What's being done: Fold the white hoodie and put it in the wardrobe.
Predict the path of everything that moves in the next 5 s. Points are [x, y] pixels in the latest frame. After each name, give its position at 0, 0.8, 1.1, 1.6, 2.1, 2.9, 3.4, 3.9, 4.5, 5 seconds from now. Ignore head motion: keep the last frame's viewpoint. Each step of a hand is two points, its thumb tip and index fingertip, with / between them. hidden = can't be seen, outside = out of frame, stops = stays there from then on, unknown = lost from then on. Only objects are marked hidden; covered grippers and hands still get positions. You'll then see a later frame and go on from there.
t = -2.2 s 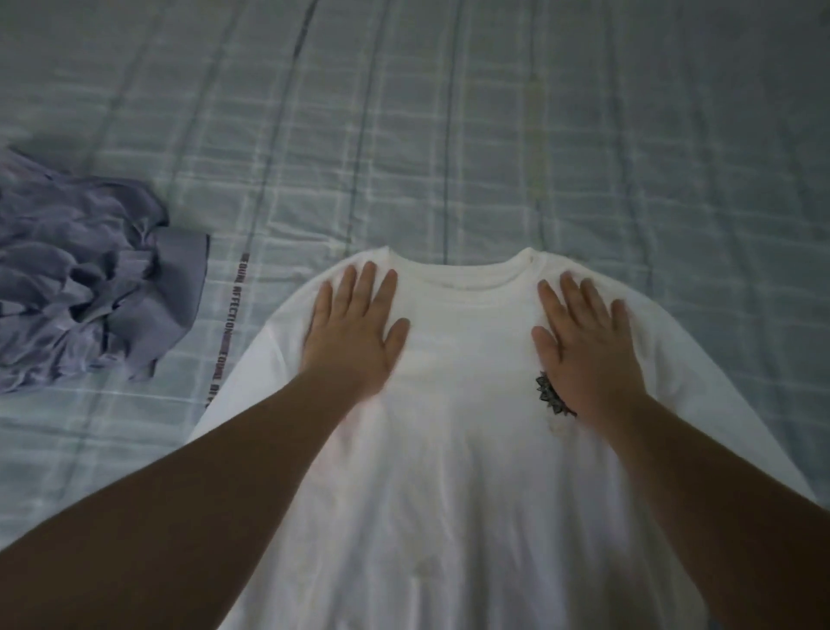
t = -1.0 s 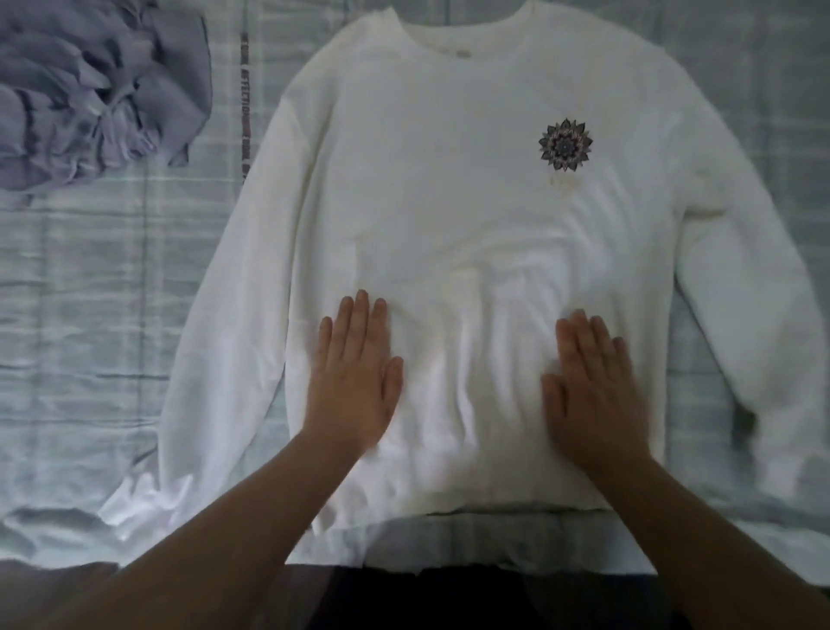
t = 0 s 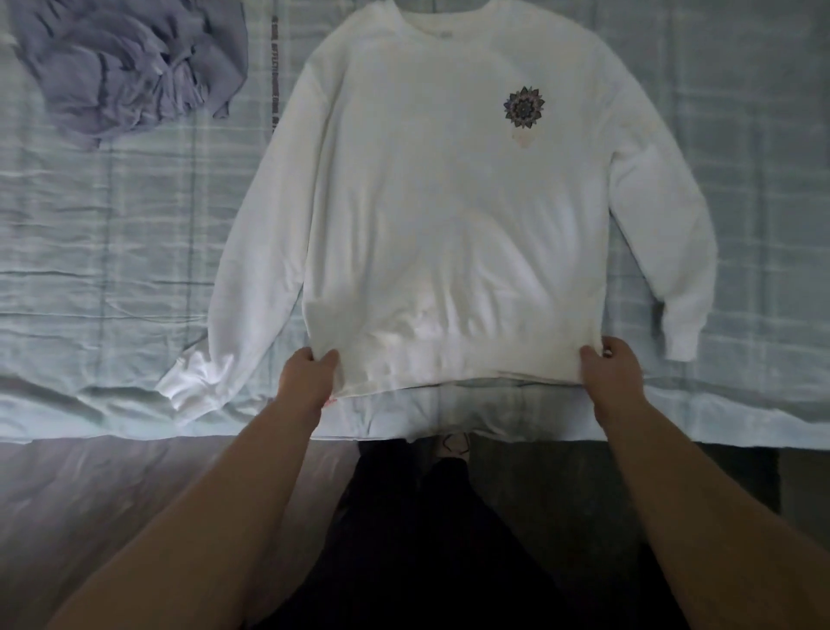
white sweatshirt with mandala print: [456, 208] [453, 213] [451, 205] [460, 198] [591, 169] [667, 147] [740, 121] [724, 126] [571, 125] [445, 167]
left hand: [332, 351]/[330, 355] [325, 372]/[300, 356] [361, 332]/[353, 292] [560, 281]/[568, 241] [740, 295]/[759, 252] [807, 220]/[817, 220] outside [827, 239]/outside [641, 116]/[640, 108] [381, 80]/[377, 76]
right hand: [583, 346]/[594, 341] [591, 373]/[605, 363] [556, 341]/[566, 306] [673, 313]/[704, 299] [796, 313]/[805, 289] outside outside outside [677, 145]/[682, 111] [469, 117]/[479, 85]

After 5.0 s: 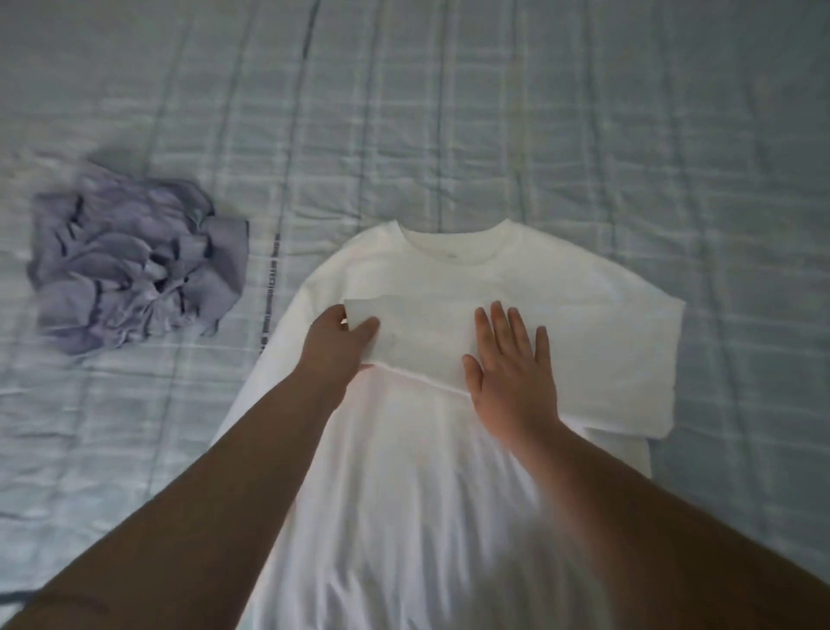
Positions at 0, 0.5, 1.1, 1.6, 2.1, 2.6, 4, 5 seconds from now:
white sweatshirt with mandala print: [441, 435] [410, 427] [425, 465] [359, 484] [171, 536] [216, 483] [479, 448] [465, 440]
left hand: [373, 320]/[370, 314] [336, 340]/[328, 306] [203, 539]/[203, 490] outside/[127, 621] outside outside [469, 412]/[493, 349] [465, 427]/[459, 380]
right hand: [473, 356]/[485, 315] [433, 349]/[446, 307] [279, 490]/[272, 439] [188, 587]/[186, 534] [33, 537]/[53, 477] [70, 504]/[72, 455] [601, 397]/[592, 387] [550, 432]/[553, 389]

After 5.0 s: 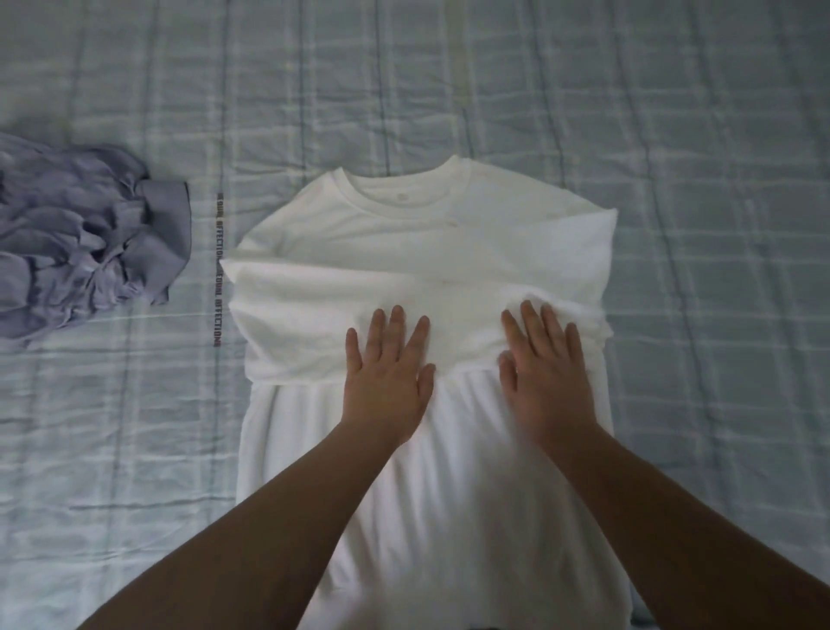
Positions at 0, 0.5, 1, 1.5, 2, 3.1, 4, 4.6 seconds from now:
white sweatshirt with mandala print: [441, 383] [441, 383] [430, 373] [421, 422] [416, 482] [415, 357] [405, 344] [405, 344]
left hand: [427, 362]/[418, 318] [365, 456]/[356, 409] [270, 610]/[259, 602] outside outside [218, 280]/[220, 279] [376, 427]/[378, 376] [343, 404]/[340, 354]
right hand: [509, 357]/[510, 317] [526, 457]/[530, 410] [587, 598]/[608, 583] outside outside [570, 239]/[575, 230] [415, 421]/[412, 374] [430, 408]/[434, 357]

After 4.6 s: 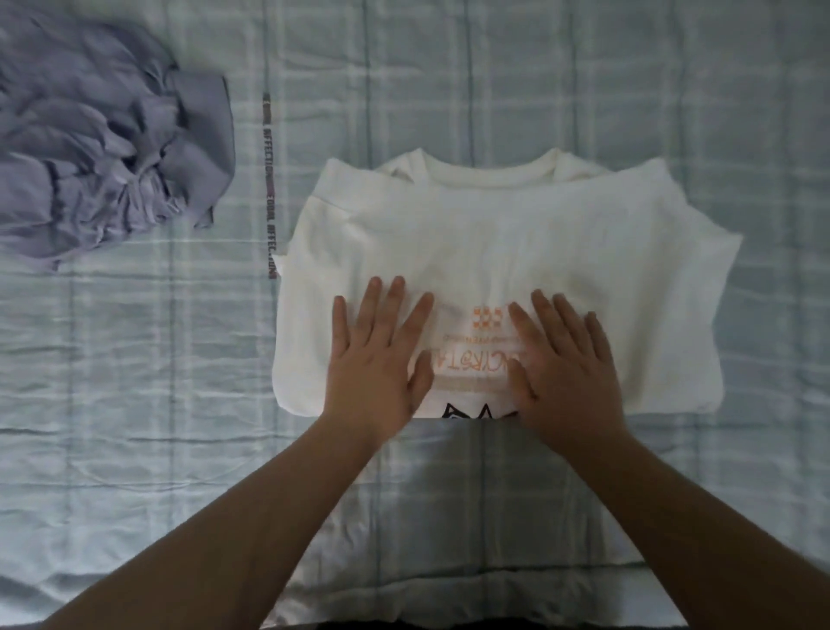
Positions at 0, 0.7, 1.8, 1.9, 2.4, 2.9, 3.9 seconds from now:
white sweatshirt with mandala print: [495, 288] [495, 288] [511, 265] [510, 261] [459, 285] [392, 297] [395, 292]
left hand: [423, 349]/[420, 295] [389, 240]/[377, 193] [706, 245]/[710, 210] [714, 237]/[719, 203] [474, 179]/[529, 134] [279, 253]/[306, 209] [346, 351]/[347, 296]
right hand: [515, 357]/[522, 303] [611, 249]/[625, 205] [687, 361]/[695, 369] [681, 357]/[683, 364] [466, 370]/[493, 294] [263, 386]/[313, 315] [410, 337]/[418, 285]

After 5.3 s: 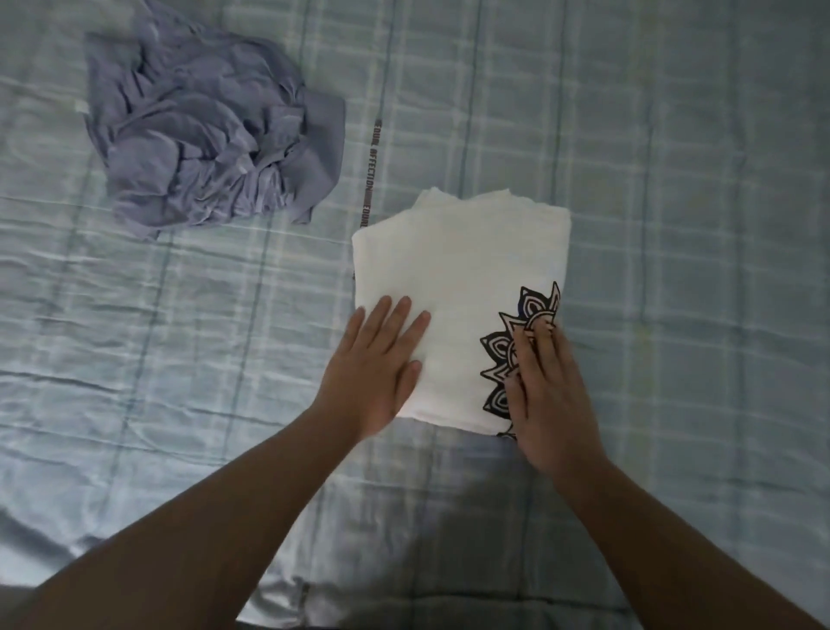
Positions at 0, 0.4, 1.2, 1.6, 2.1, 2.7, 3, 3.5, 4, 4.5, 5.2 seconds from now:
white sweatshirt with mandala print: [460, 312] [460, 312] [457, 315] [461, 325] [466, 440] [465, 290] [463, 257] [470, 243] [469, 260] [469, 260] [476, 288]
left hand: [416, 360]/[419, 317] [422, 349]/[421, 308] [397, 307]/[385, 308] [388, 309]/[392, 297] [353, 396]/[317, 343] [390, 232]/[347, 196] [388, 193]/[366, 172] [412, 199]/[403, 155] [470, 268]/[470, 224] [401, 214]/[363, 174] [405, 291]/[386, 255]
right hand: [516, 373]/[523, 330] [526, 365]/[532, 325] [527, 330]/[531, 328] [553, 335]/[542, 322] [610, 415]/[649, 373] [584, 217]/[608, 210] [581, 187]/[595, 192] [576, 195]/[591, 171] [494, 261]/[504, 216] [564, 234]/[594, 209] [540, 296]/[562, 267]

